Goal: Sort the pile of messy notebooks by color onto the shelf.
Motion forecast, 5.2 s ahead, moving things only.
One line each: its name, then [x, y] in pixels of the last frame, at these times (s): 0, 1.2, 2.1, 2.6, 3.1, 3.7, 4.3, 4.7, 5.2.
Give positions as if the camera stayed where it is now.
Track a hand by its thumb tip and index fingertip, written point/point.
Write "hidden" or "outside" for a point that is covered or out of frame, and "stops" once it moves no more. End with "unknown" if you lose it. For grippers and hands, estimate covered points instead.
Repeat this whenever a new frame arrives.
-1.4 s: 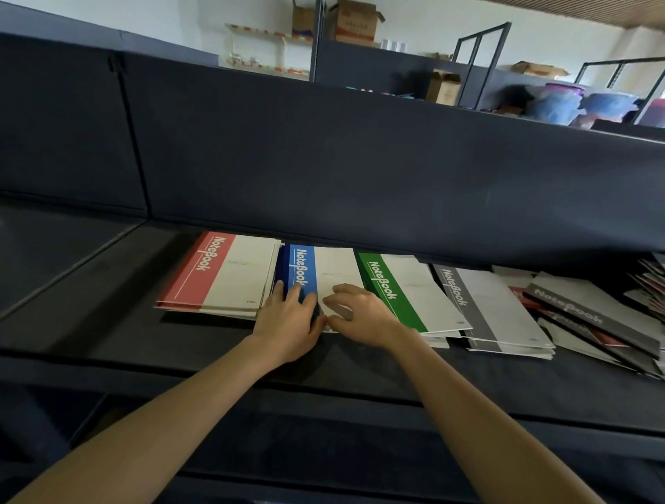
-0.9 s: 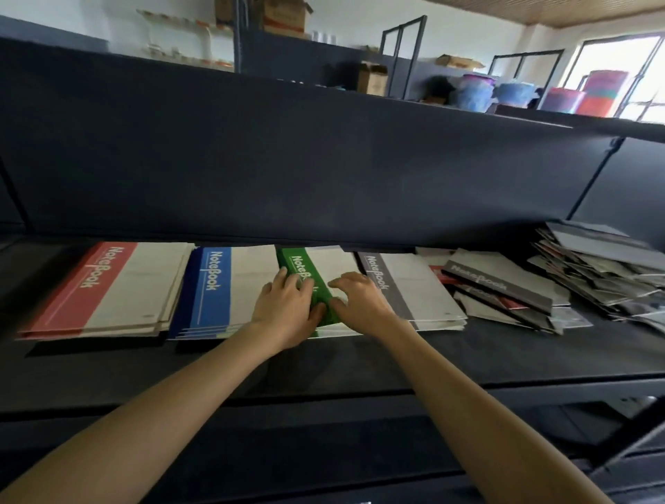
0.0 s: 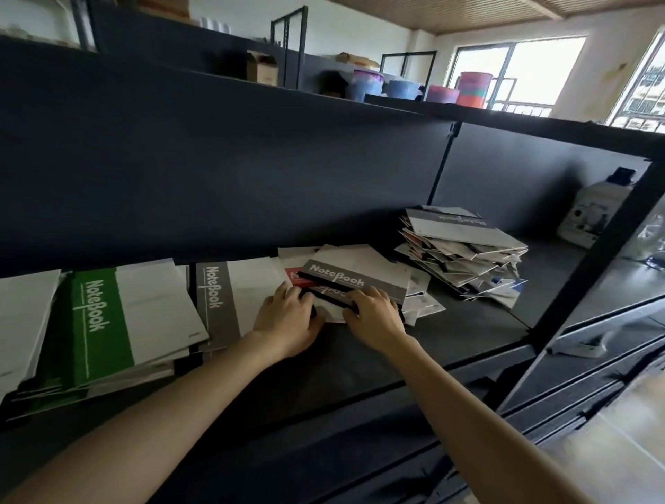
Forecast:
gray-striped notebook: [359, 272] [363, 264] [258, 285] [245, 295] [246, 301] stops
red-striped notebook: [330, 292] [330, 292] [330, 292] [330, 292] [330, 292] [383, 269] [392, 271] stops
left hand: [324, 311]/[314, 295] [345, 261]/[348, 279] [236, 309]/[228, 273] [234, 330]/[232, 311] [289, 319]/[282, 315] [347, 299]/[344, 294] [360, 308]/[362, 284] [356, 300]/[356, 278] [354, 289]/[347, 270]
right hand: [345, 308]/[347, 295] [348, 283]/[349, 270] [271, 317]/[242, 304] [255, 341]/[234, 337] [312, 316]/[297, 304] [351, 294]/[364, 291] [365, 293]/[365, 291] [359, 297]/[368, 291] [355, 298]/[368, 291]

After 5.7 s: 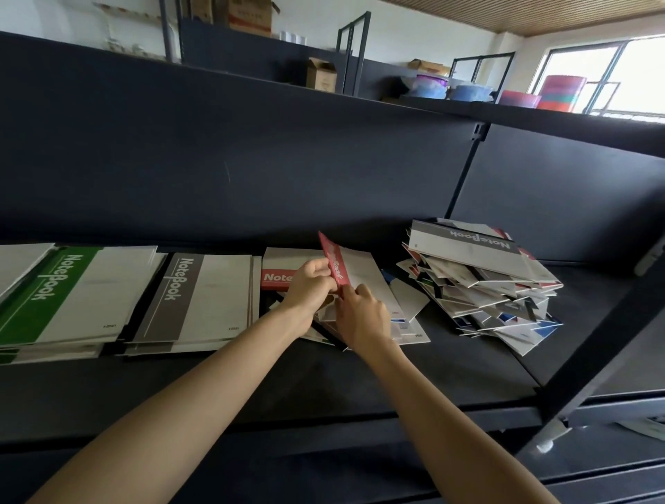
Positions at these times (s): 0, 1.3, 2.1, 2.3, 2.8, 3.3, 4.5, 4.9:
red-striped notebook: [359, 281] [60, 256] [11, 260] outside outside outside stops
red-striped notebook: [286, 269] [286, 269] [286, 269] [286, 269] [286, 269] [286, 269] [286, 269] [307, 267]
left hand: [335, 288]/[333, 265] outside outside outside outside outside [260, 297]/[271, 286] [267, 295]/[275, 285]
right hand: [335, 299]/[343, 285] outside outside outside outside outside [271, 291]/[275, 290] [274, 295]/[277, 279]

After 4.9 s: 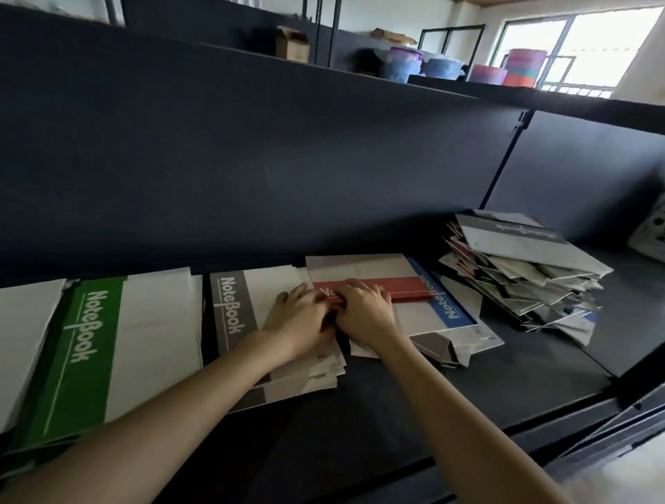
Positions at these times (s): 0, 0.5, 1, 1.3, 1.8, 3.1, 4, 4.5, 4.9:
red-striped notebook: [368, 277] [367, 278] [367, 279] [368, 280] [368, 274] [277, 253] outside outside outside
left hand: [336, 315]/[335, 300] [333, 313]/[332, 312] [333, 311]/[329, 311] [332, 310]/[333, 296] [332, 300]/[326, 254] [237, 276]/[236, 257] outside outside outside
right hand: [338, 311]/[332, 291] [334, 313]/[340, 291] [330, 310]/[334, 284] [329, 308]/[329, 278] [336, 299]/[334, 287] [268, 311]/[258, 299] outside outside outside

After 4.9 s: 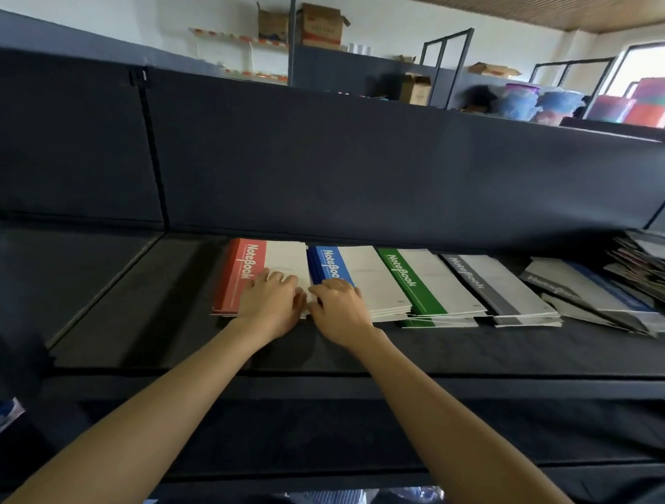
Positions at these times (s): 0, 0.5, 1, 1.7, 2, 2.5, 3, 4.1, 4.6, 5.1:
blue-striped notebook: [592, 285] [592, 285] [592, 285] [592, 283] [584, 264] [550, 282] [528, 243] [353, 280] stops
left hand: [304, 288]/[296, 280] [457, 299]/[448, 281] [547, 298]/[535, 283] [569, 302]/[557, 297] [575, 282]/[561, 275] [529, 257]/[537, 270] [525, 256]/[516, 234] [357, 301]/[350, 285] [393, 304]/[391, 302] [521, 293]/[508, 280]
right hand: [311, 299]/[311, 288] [459, 295]/[455, 283] [554, 292]/[546, 294] [600, 301]/[597, 296] [634, 293]/[623, 288] [643, 289]/[636, 281] [542, 279]/[534, 249] [377, 305]/[358, 301] [413, 299]/[403, 297] [537, 300]/[522, 298]

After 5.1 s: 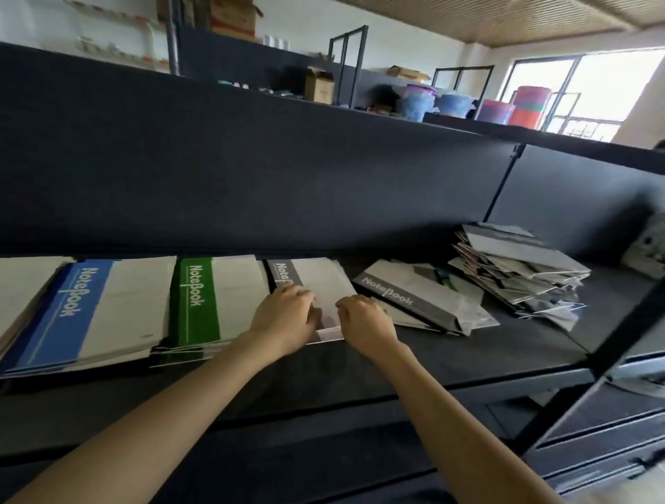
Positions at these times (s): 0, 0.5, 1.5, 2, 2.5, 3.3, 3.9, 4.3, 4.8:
gray-striped notebook: [414, 294] [414, 292] [408, 279] [346, 278] [328, 290] [337, 291] [343, 296] stops
gray-striped notebook: [428, 274] [428, 274] [428, 274] [428, 274] [428, 274] [428, 274] [436, 297] [450, 300] [440, 270]
left hand: [319, 303]/[316, 288] [399, 309]/[395, 302] [402, 295]/[403, 285] [320, 286]/[318, 255] [333, 314]/[318, 304] [366, 317]/[359, 306] [428, 335]/[398, 318] [436, 335]/[418, 325] [398, 282]/[382, 296]
right hand: [344, 309]/[337, 307] [420, 321]/[422, 300] [405, 314]/[399, 308] [374, 301]/[351, 288] [361, 318]/[336, 308] [386, 321]/[364, 308] [443, 323]/[437, 314] [467, 312]/[468, 300] [466, 297]/[459, 277]

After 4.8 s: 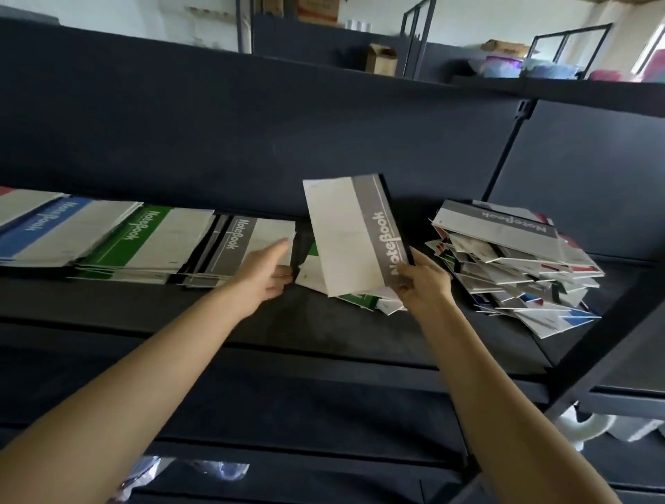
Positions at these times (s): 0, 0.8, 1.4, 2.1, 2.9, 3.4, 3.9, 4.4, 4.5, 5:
gray-striped notebook: [355, 235] [232, 196] [259, 235] [251, 247] [244, 249] stops
green-striped notebook: [312, 267] [312, 267] [312, 267] [312, 267] [342, 253] [344, 250] [347, 253] [358, 262] [367, 267] [397, 285]
left hand: [292, 238]/[291, 255] [208, 220]/[205, 198] [208, 245]/[208, 213] [243, 266]/[243, 262] [283, 265]/[288, 269] [297, 261]/[305, 254] [315, 269]/[322, 260] [313, 287]/[339, 258] [325, 290]/[350, 266] [359, 306]/[361, 307]
right hand: [390, 271]/[396, 251] [297, 211]/[291, 219] [251, 243]/[262, 226] [262, 270]/[263, 258] [292, 276]/[327, 263] [305, 276]/[332, 272] [313, 283]/[331, 278] [377, 283]/[370, 282] [395, 286]/[386, 287] [394, 325]/[391, 301]

